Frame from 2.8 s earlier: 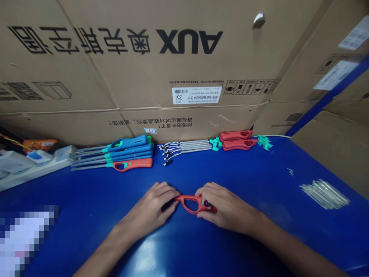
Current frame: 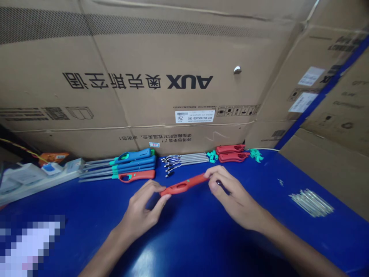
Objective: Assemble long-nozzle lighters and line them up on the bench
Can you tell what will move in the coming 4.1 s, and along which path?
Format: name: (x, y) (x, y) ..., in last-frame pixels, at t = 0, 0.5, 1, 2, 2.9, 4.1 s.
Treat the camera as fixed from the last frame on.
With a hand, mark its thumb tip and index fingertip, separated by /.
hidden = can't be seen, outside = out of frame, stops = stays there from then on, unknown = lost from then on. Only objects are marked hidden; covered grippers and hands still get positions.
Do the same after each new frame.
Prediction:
red plastic lighter shell: (187, 185) (185, 188) (195, 197) (234, 169) (232, 165) (235, 165)
purple-handled screwdriver: (220, 184) (189, 223) (186, 210) (186, 210) (186, 210) (223, 199)
red lighter body: (137, 176) (137, 176) (137, 176) (137, 176) (137, 176) (185, 211)
metal nozzle tube with wires: (97, 178) (97, 178) (97, 178) (97, 178) (97, 178) (127, 216)
green lighter trigger: (130, 177) (130, 177) (130, 177) (130, 177) (130, 177) (176, 211)
left hand: (166, 194)/(166, 194) (173, 204)/(180, 200) (181, 211)/(183, 195) (181, 209)/(186, 206) (171, 196)/(172, 195) (170, 205)/(176, 210)
right hand: (207, 187)/(207, 195) (193, 233)/(185, 223) (205, 195)/(197, 195) (239, 169)/(243, 173) (240, 165)/(242, 167) (213, 203)/(211, 198)

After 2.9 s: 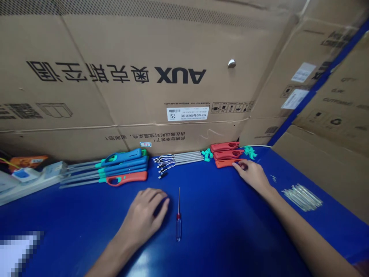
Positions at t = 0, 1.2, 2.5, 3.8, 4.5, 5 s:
purple-handled screwdriver: (179, 217) (219, 203) (201, 163) (202, 194) hidden hidden
red lighter body: (127, 178) (179, 214) (181, 220) (179, 216) (192, 208) (195, 213)
metal nozzle tube with wires: (81, 184) (115, 223) (123, 220) (117, 229) (129, 225) (128, 228)
green nozzle collar: (103, 181) hidden hidden hidden (150, 222) (149, 224)
green lighter trigger: (119, 180) (169, 215) (172, 217) (170, 216) hidden hidden
left hand: (164, 199)/(165, 198) (163, 209)/(170, 214) (178, 226)/(181, 209) (176, 223)/(178, 213) (199, 216)/(201, 211) (199, 220)/(200, 216)
right hand: (235, 163)/(237, 165) (208, 206)/(206, 201) (192, 166)/(194, 167) (196, 200)/(201, 198) (201, 196)/(192, 193) (203, 203)/(191, 196)

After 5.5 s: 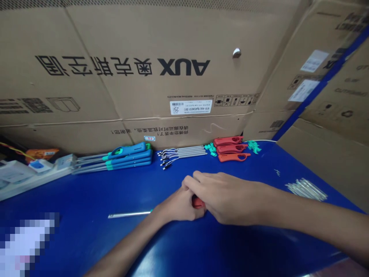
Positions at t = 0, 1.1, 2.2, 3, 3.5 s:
purple-handled screwdriver: hidden hidden hidden (234, 170) (227, 186)
red lighter body: (197, 202) (197, 203) (198, 202) (201, 200) (204, 199)
metal nozzle tube with wires: (133, 214) (132, 212) (132, 213) (130, 220) (132, 223)
left hand: (202, 210)/(206, 202) (200, 209)/(200, 205) (200, 207)/(203, 201) (206, 194)/(201, 198) (208, 180)/(202, 194)
right hand: (213, 200)/(193, 197) (212, 194)/(200, 191) (210, 191)/(205, 191) (223, 174)/(225, 167) (213, 189)/(214, 188)

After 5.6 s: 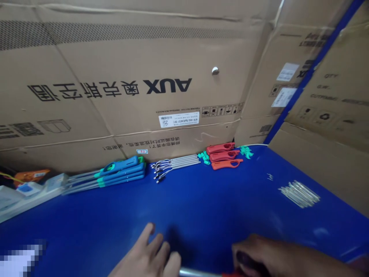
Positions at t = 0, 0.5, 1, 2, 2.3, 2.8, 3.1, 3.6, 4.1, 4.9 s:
purple-handled screwdriver: (249, 262) (278, 255) (303, 248) (227, 218) (195, 213) (195, 235) (195, 225) (199, 223) (212, 190) (203, 226)
red lighter body: (242, 273) (270, 261) (293, 250) (225, 221) (194, 216) (187, 222) (192, 221) (192, 224) (196, 221) (192, 230)
metal nozzle tube with wires: (197, 273) (223, 239) (239, 217) (195, 213) (135, 232) (132, 232) (130, 239) (149, 231) (165, 224) (131, 234)
green nozzle collar: (180, 272) (198, 269) (178, 206) hidden hidden hidden hidden hidden hidden hidden
green lighter trigger: hidden hidden hidden hidden hidden hidden hidden hidden (186, 223) (185, 232)
clear gas tube: hidden hidden hidden hidden hidden hidden hidden hidden (204, 214) (190, 221)
left hand: (174, 260)/(165, 268) (188, 252)/(179, 264) (175, 205)/(173, 211) (202, 215)/(203, 199) (178, 223)/(180, 224) (173, 222)/(173, 231) (176, 226)/(177, 229) (176, 229)/(176, 231) (167, 226)/(170, 227) (179, 225)/(186, 227)

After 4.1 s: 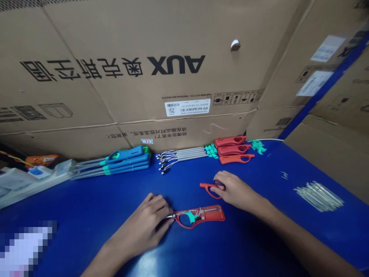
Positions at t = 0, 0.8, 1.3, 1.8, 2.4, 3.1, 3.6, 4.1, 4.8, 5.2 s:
purple-handled screwdriver: (219, 185) (209, 223) (222, 205) (323, 214) (323, 206) (194, 229) (199, 231) (199, 232) (268, 152) (272, 152)
red lighter body: (201, 215) (198, 225) (198, 228) (199, 226) (198, 227) (188, 226) (188, 223) stops
metal nozzle tube with wires: (170, 216) (134, 225) (128, 227) (134, 225) (128, 226) (153, 223) (122, 229) (113, 228) (149, 224) (153, 222)
green lighter trigger: (191, 217) (190, 226) (186, 228) (190, 226) (185, 227) (181, 225) (181, 223) (174, 218) (261, 152) hidden
clear gas tube: (210, 209) (195, 216) (211, 205) (306, 202) (306, 193) hidden hidden hidden hidden hidden
left hand: (171, 219)/(175, 219) (184, 219)/(191, 222) (178, 221)/(182, 230) (183, 227)/(192, 227) (178, 229)/(186, 221) (165, 226)/(170, 220) (173, 219)/(177, 223) (168, 217)/(172, 221) (156, 219)/(163, 205) (160, 220)/(162, 223)
right hand: (215, 186)/(222, 189) (204, 220)/(202, 226) (215, 207)/(215, 210) (303, 204)/(309, 210) (297, 195)/(306, 199) (195, 230)/(193, 233) (199, 228)/(195, 233) (193, 229)/(195, 232) (261, 155)/(269, 157) (267, 153)/(273, 154)

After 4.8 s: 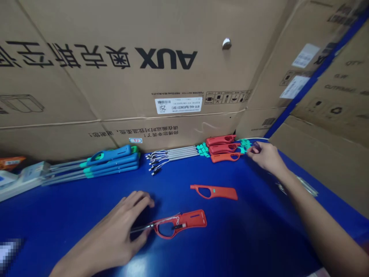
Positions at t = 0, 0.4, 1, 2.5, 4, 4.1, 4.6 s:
purple-handled screwdriver: (255, 150) (259, 150) (196, 206) (198, 228) (172, 187) (176, 180) (185, 166)
red lighter body: (182, 222) (182, 222) (184, 212) (178, 207) (182, 222) stops
metal nozzle tube with wires: (137, 229) (142, 227) (153, 211) (152, 203) (158, 184) (164, 177) (176, 167)
left hand: (145, 224)/(154, 208) (150, 225)/(153, 227) (156, 215)/(162, 214) (151, 210)/(158, 204) (156, 191)/(153, 185) (160, 194)/(158, 189) (159, 201)/(157, 204)
right hand: (249, 153)/(256, 155) (255, 152)/(260, 152) (195, 226)/(196, 214) (187, 217)/(190, 224) (175, 185)/(171, 191) (178, 180)/(174, 185) (187, 166)/(182, 169)

